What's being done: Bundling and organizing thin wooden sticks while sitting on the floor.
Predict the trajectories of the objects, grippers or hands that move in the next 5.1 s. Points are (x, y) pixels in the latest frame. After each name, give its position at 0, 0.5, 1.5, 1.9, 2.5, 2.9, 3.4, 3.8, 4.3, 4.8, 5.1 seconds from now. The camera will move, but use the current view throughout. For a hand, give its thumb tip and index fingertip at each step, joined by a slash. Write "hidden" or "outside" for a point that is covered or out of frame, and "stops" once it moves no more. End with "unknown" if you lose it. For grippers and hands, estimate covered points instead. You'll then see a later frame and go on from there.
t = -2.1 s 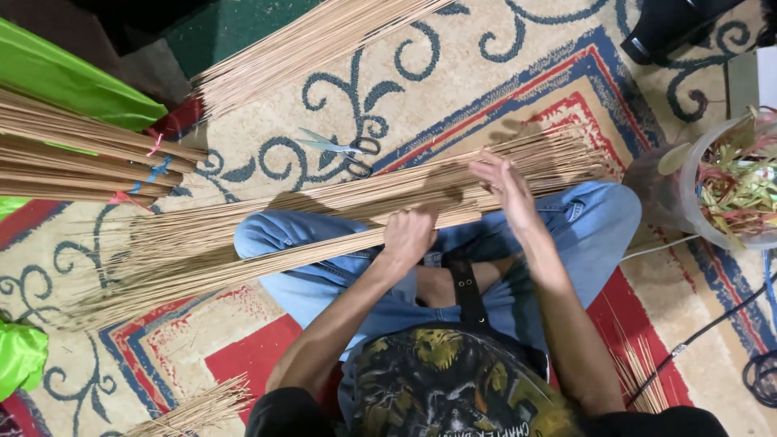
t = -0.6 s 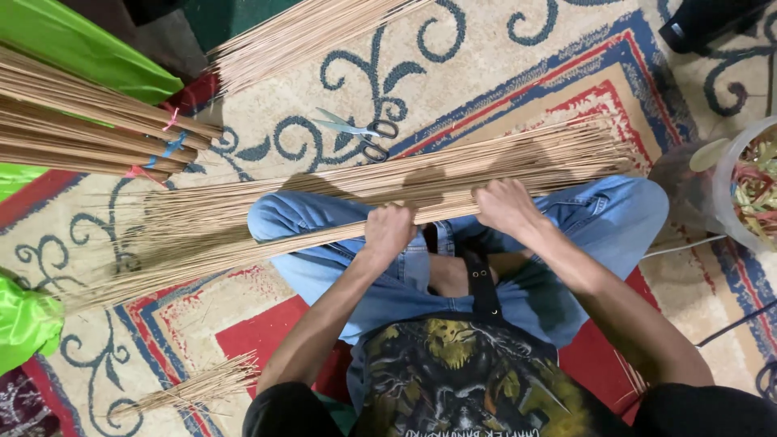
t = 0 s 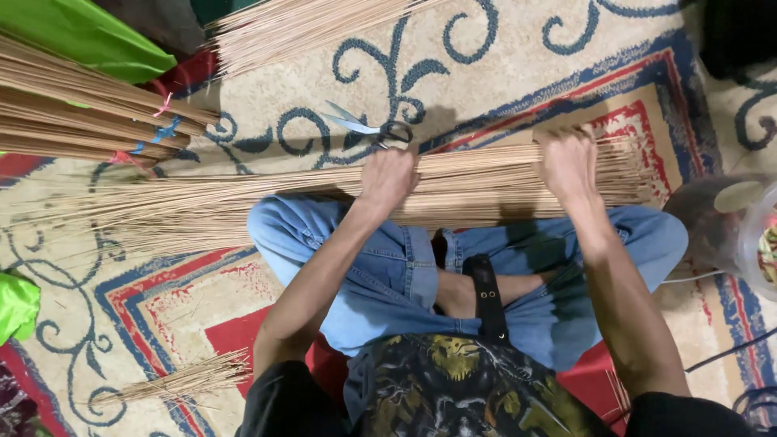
bundle of thin wooden sticks: (322, 180) (381, 131) (389, 110) (398, 107) (379, 114) (373, 113) (369, 121) (378, 113) (386, 120) (394, 114) (393, 115)
black-handled scissors: (376, 131) (376, 131) (382, 136) (455, 130) (481, 132) (495, 154) (483, 205) stops
left hand: (408, 177)/(408, 161) (394, 136)/(386, 126) (404, 119)/(374, 121) (401, 117)/(373, 119) (401, 117)/(374, 120) (403, 112)/(375, 115) (396, 126)/(372, 121) (400, 132)/(368, 107) (459, 121)/(451, 105) (519, 137)/(510, 78) (506, 113)/(504, 86)
right hand: (542, 160)/(536, 141) (521, 123)/(533, 114) (412, 148)/(412, 138) (490, 135)/(495, 130) (512, 150)/(517, 129) (527, 164)/(523, 151) (512, 193)/(509, 182) (503, 124)/(522, 64) (503, 119)/(505, 85) (580, 96)/(574, 71) (576, 90)/(575, 79)

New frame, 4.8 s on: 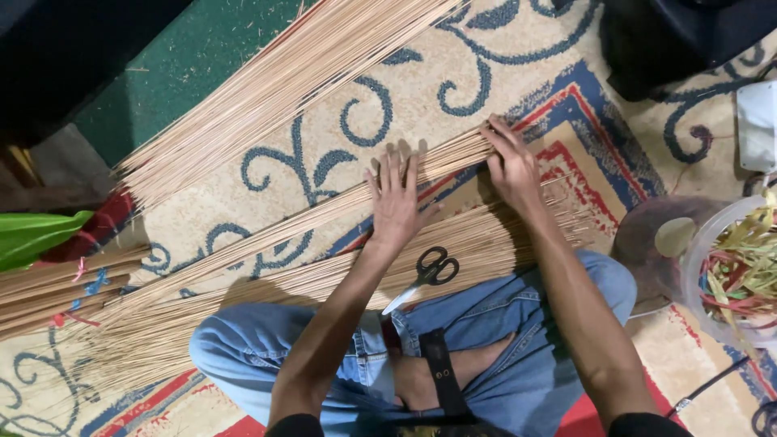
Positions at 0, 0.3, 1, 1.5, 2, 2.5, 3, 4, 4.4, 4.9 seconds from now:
bundle of thin wooden sticks: (310, 218) (309, 219) (300, 225) (304, 226) (288, 227) (288, 226) (292, 226) (297, 222) (311, 222) (313, 225)
left hand: (442, 207)/(416, 155) (428, 181)/(418, 157) (408, 173)/(414, 160) (407, 157)/(408, 165) (373, 158)/(380, 167) (372, 156)/(379, 165) (386, 158)/(390, 166) (414, 160)/(405, 173) (433, 167)/(422, 174) (452, 168)/(439, 179)
right hand: (493, 155)/(480, 132) (487, 151)/(481, 142) (489, 133)/(485, 128) (491, 132)/(492, 91) (442, 155)/(441, 155) (448, 158)/(447, 154) (509, 98)/(501, 86) (520, 124)/(520, 115) (634, 90)/(583, 44) (594, 106)/(533, 63)

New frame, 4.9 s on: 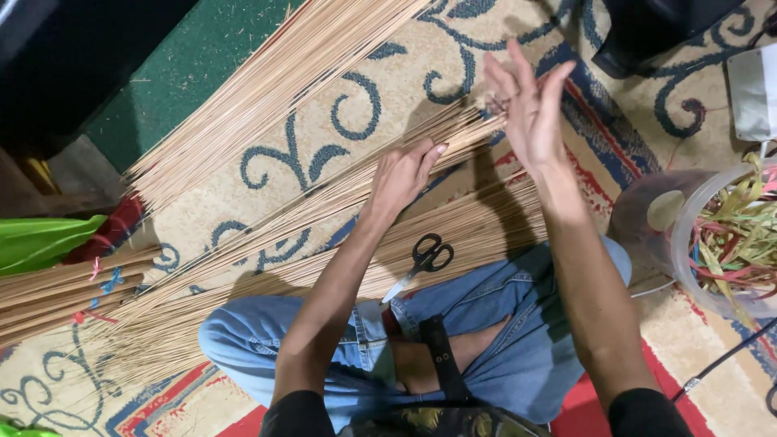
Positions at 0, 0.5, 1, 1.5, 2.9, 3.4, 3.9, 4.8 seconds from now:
left hand: (439, 149)/(428, 161) (413, 149)/(408, 154) (424, 144)/(411, 147) (418, 144)/(410, 147) (407, 159)/(401, 151) (418, 158)/(414, 147) (430, 164)/(423, 159) (434, 152)/(423, 152)
right hand: (568, 73)/(511, 38) (476, 144)/(472, 136) (479, 120)/(488, 104) (473, 146)/(474, 136) (484, 149)/(482, 145) (484, 167)/(481, 149) (484, 147)/(489, 127) (486, 150)/(495, 114)

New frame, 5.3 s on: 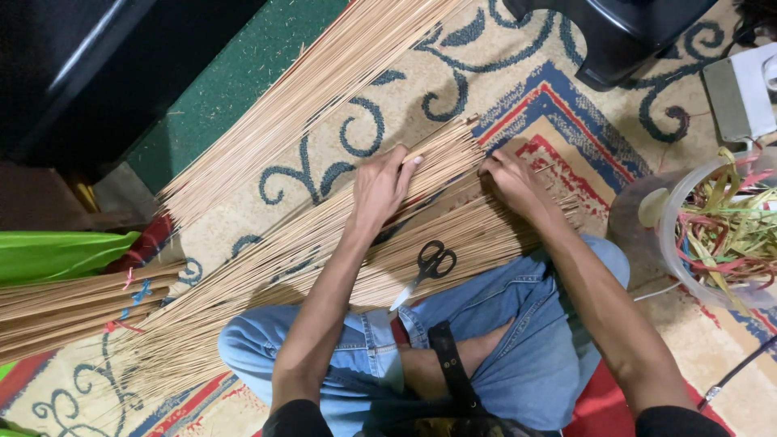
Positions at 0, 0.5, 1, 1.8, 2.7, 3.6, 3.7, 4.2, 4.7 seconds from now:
left hand: (417, 161)/(405, 167) (416, 162)/(400, 170) (430, 165)/(420, 165) (427, 164)/(420, 161) (418, 168)/(404, 164) (406, 168)/(396, 165) (409, 166)/(399, 165) (415, 169)/(407, 167) (421, 168)/(408, 167)
right hand: (488, 185)/(486, 178) (483, 191)/(488, 185) (487, 158)/(486, 150) (480, 159)/(483, 148) (472, 175)/(473, 147) (474, 170)/(474, 167) (475, 172)/(475, 166) (470, 164)/(471, 132) (476, 170)/(476, 163)

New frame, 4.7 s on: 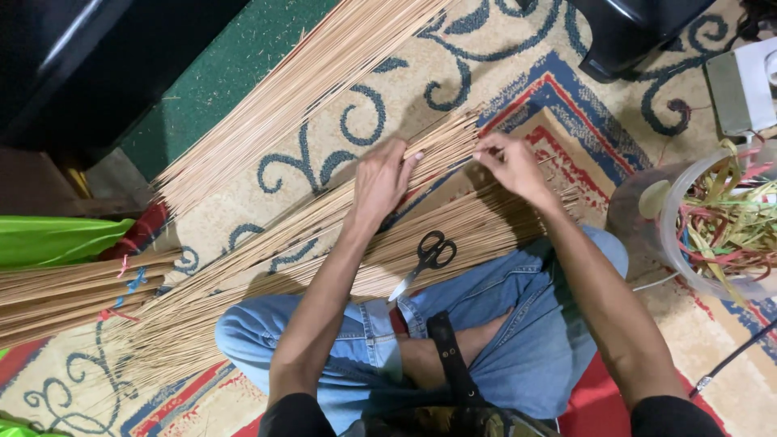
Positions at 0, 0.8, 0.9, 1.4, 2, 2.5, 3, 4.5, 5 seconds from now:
left hand: (423, 156)/(410, 156) (422, 162)/(412, 160) (420, 166)/(411, 162) (409, 155)/(397, 154) (403, 153)/(397, 145) (419, 158)/(413, 148) (413, 156)/(405, 149) (418, 161)/(406, 157) (410, 158)/(399, 148)
right hand: (477, 160)/(477, 153) (483, 145)/(485, 133) (482, 141)/(487, 114) (480, 160)/(483, 161) (485, 162)/(486, 159) (485, 138)/(489, 115) (481, 163)/(487, 157) (476, 164)/(476, 153) (482, 157)/(484, 151)

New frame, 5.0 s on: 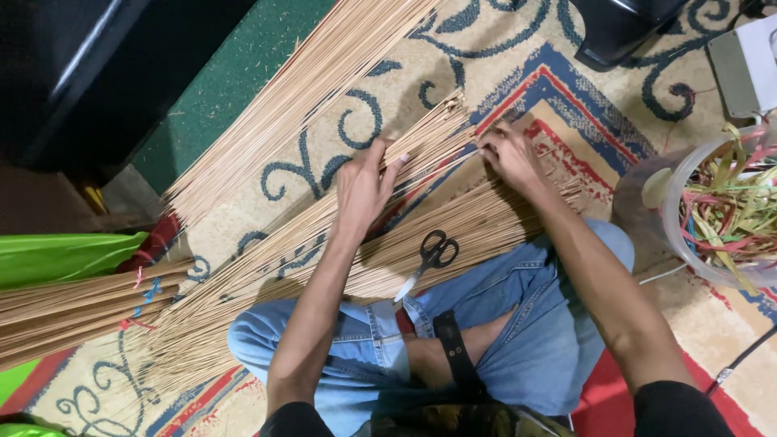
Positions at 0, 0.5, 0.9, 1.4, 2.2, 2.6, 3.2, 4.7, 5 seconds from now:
left hand: (403, 162)/(392, 152) (411, 163)/(399, 159) (420, 164)/(408, 160) (391, 154)/(384, 144) (409, 164)/(400, 158) (392, 164)/(387, 146) (408, 166)/(398, 158) (408, 170)/(398, 155) (417, 164)/(406, 155)
right hand: (481, 155)/(482, 149) (478, 151)/(475, 134) (477, 140)/(475, 130) (465, 167)/(468, 163) (481, 157)/(482, 149) (470, 132)/(468, 117) (472, 137)/(478, 105) (464, 166)/(461, 149) (467, 159)/(467, 153)

